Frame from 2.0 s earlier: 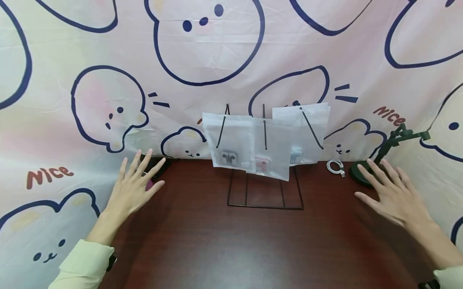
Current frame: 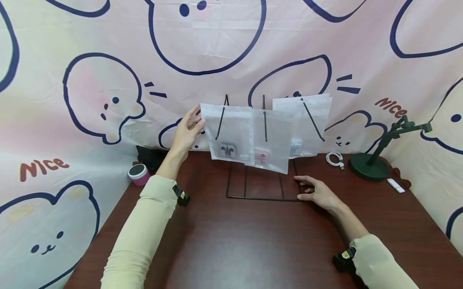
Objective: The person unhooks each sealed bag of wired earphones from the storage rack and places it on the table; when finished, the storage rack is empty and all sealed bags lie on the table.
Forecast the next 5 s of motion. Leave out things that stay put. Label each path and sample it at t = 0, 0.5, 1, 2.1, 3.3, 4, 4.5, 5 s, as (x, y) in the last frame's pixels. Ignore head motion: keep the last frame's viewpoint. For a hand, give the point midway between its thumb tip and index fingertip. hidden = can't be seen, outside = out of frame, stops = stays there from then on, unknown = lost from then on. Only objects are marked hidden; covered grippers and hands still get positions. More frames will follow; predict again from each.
sealed bag with dark earphones: (226, 132) (227, 138) (224, 144) (206, 173) (205, 172) (211, 176) (227, 180) (227, 180)
left hand: (196, 113) (199, 114) (196, 121) (173, 143) (170, 148) (179, 150) (180, 154) (182, 150)

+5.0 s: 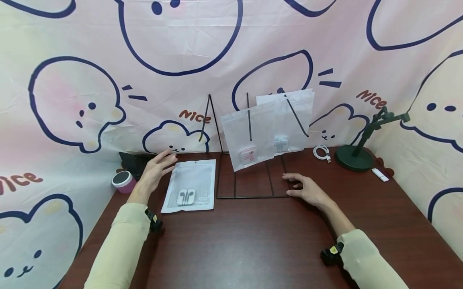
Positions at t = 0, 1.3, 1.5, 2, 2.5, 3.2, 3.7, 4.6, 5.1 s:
sealed bag with pink earphones: (249, 137) (249, 137) (249, 137) (252, 141) (251, 159) (251, 175) (224, 188) (148, 189) (138, 186)
left hand: (167, 153) (216, 128) (221, 122) (227, 119) (225, 132) (219, 149) (193, 158) (117, 156) (103, 156)

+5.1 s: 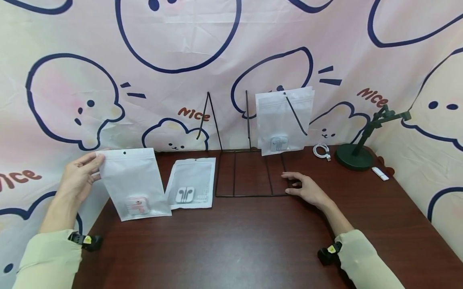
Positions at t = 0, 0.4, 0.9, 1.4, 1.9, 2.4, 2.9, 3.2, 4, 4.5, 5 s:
sealed bag with pink earphones: (135, 184) (135, 182) (145, 184) (148, 193) (148, 198) stops
left hand: (101, 154) (106, 149) (122, 147) (125, 151) (127, 150) (165, 153) (208, 171) (211, 175) (213, 181) stops
right hand: (279, 183) (279, 182) (279, 182) (279, 181) (280, 181) (279, 181) (279, 181) (280, 181) (297, 143) (312, 107) (309, 103)

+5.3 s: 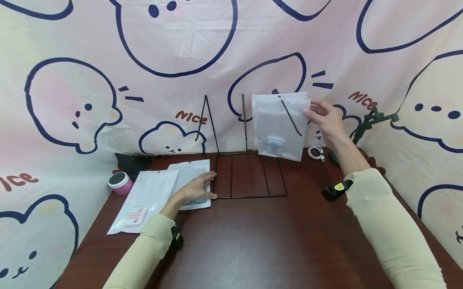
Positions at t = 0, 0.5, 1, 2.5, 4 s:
sealed bag with blue earphones: (281, 129) (285, 137) (294, 149) (329, 181) (314, 188)
right hand: (300, 106) (301, 106) (310, 118) (350, 151) (322, 158)

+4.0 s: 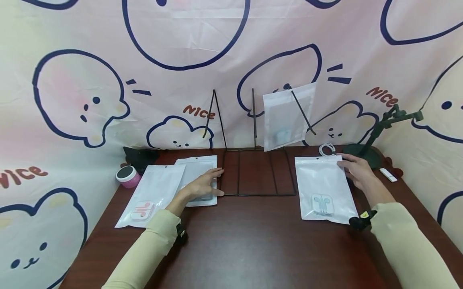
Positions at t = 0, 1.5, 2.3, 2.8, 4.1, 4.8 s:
sealed bag with blue earphones: (325, 189) (326, 202) stops
sealed bag with green earphones: (288, 118) (288, 118) (288, 119) (293, 124) (334, 168) (400, 191)
right hand: (335, 157) (324, 121) (314, 98) (313, 101) (362, 133) (428, 153)

